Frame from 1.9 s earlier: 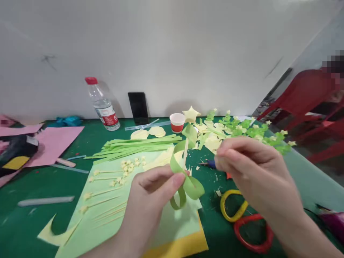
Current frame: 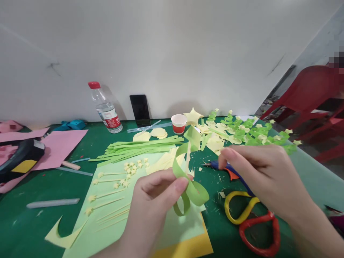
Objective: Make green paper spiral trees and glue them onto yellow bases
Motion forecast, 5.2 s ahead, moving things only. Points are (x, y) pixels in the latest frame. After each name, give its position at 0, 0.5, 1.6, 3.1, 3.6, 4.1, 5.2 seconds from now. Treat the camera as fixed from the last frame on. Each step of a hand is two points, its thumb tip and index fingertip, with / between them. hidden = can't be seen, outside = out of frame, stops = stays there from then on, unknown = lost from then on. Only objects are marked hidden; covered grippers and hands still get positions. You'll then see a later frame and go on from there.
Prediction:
green paper spiral tree on a star-topped stick: (189, 161) (188, 161) (187, 160) (179, 150) (170, 145) (172, 145) (187, 157)
left hand: (190, 176)/(189, 192) (189, 176)/(189, 192) (188, 174)/(186, 190) (179, 164)/(182, 171) (171, 158)/(170, 160) (173, 159)/(173, 163) (186, 166)/(186, 181)
right hand: (218, 152)/(226, 177) (227, 150)/(238, 165) (257, 137)/(267, 163) (248, 133)/(254, 162) (228, 153)/(213, 149) (232, 154)/(231, 144) (217, 144)/(210, 147)

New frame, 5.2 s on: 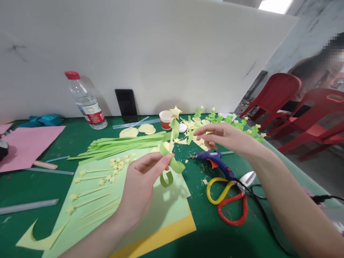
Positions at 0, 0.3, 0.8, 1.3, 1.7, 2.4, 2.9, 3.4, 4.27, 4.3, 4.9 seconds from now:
green paper spiral tree on a star-topped stick: (171, 147) (172, 147) (176, 149) (179, 149) (187, 151) (192, 153) (186, 150) (188, 150) (186, 150) (186, 150) (194, 151)
left hand: (171, 155)/(171, 168) (171, 157)/(172, 168) (176, 162)/(175, 171) (179, 166)/(175, 171) (184, 171)/(183, 176) (187, 175)/(180, 174) (185, 174)/(180, 174) (191, 179)/(192, 183) (196, 189)/(193, 182) (197, 190)/(194, 182) (191, 183)/(192, 188)
right hand: (199, 136)/(194, 139) (202, 140)/(196, 131) (189, 155)/(187, 160) (193, 165)/(190, 170) (182, 168)/(180, 171) (181, 165)/(186, 171) (179, 166)/(177, 169) (181, 167)/(186, 179) (190, 173)/(187, 177) (191, 171)/(188, 177) (198, 163)/(195, 170)

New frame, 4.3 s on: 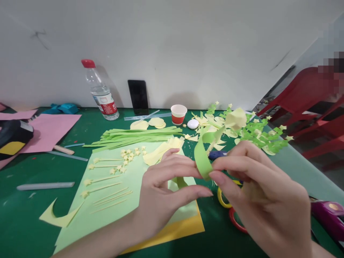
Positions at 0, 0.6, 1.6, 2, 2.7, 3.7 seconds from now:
green paper spiral tree on a star-topped stick: (207, 148) (217, 149) (218, 150) (218, 150) (225, 152) (203, 134)
left hand: (222, 195)/(216, 185) (213, 185)/(216, 192) (208, 181)/(211, 193) (209, 180)/(210, 194) (214, 189)/(216, 201) (204, 175)/(204, 183)
right hand: (213, 172)/(211, 178) (221, 163)/(218, 171) (228, 164)/(221, 172) (228, 159)/(224, 169) (214, 162)/(218, 153) (209, 153)/(203, 151)

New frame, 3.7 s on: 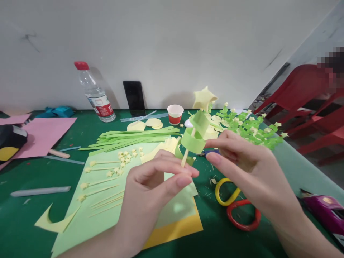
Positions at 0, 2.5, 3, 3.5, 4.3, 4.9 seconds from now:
green paper spiral tree on a star-topped stick: (194, 135) (208, 155) (207, 151) (202, 148) (152, 108) hidden
left hand: (196, 176)/(196, 183) (205, 184)/(196, 193) (202, 186)/(194, 197) (200, 186)/(188, 196) unknown

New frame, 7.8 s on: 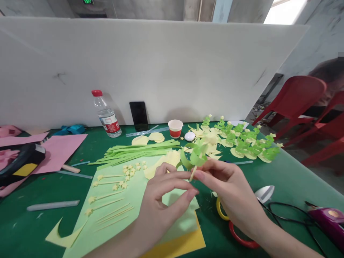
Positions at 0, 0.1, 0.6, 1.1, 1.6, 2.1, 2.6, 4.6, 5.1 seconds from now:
green paper spiral tree on a star-topped stick: (199, 154) (204, 147) (196, 155) (190, 158) (190, 158) (184, 154) (182, 155) (185, 159) (183, 159)
blue hot glue gun: (225, 171) (225, 171) (225, 171) (225, 171) (225, 171) (225, 171) (226, 169) (239, 167) (241, 168)
left hand: (192, 185)/(199, 198) (185, 178)/(189, 193) (185, 169)/(186, 183) (194, 178)/(192, 187) (192, 176)/(196, 193) (186, 174)/(189, 187) (187, 174)/(189, 186) (188, 175)/(194, 189) (186, 176)/(192, 192)
right hand: (191, 173)/(197, 181) (195, 167)/(206, 179) (190, 176)/(199, 182) (185, 180)/(192, 183) (185, 177)/(191, 185) (224, 170)/(226, 164) (225, 171)/(226, 171) (224, 184)/(242, 175) unknown

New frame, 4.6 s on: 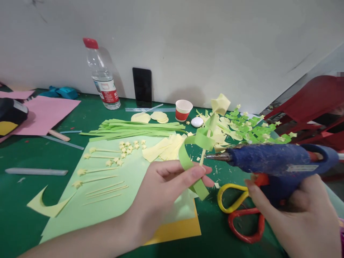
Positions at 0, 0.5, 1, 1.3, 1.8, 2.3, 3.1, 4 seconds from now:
green paper spiral tree on a star-topped stick: (204, 143) (201, 142) (203, 144) (201, 140) (194, 137) (203, 143) (219, 149) (222, 145)
blue hot glue gun: (279, 165) (279, 166) (279, 167) (296, 162) (247, 155) (246, 168) stops
left hand: (206, 164)/(214, 183) (202, 164)/(211, 187) (205, 170)/(211, 192) (202, 162)/(208, 180) (197, 153)/(201, 174) (206, 165)/(208, 190) (216, 186)/(203, 175) (211, 173)/(206, 182)

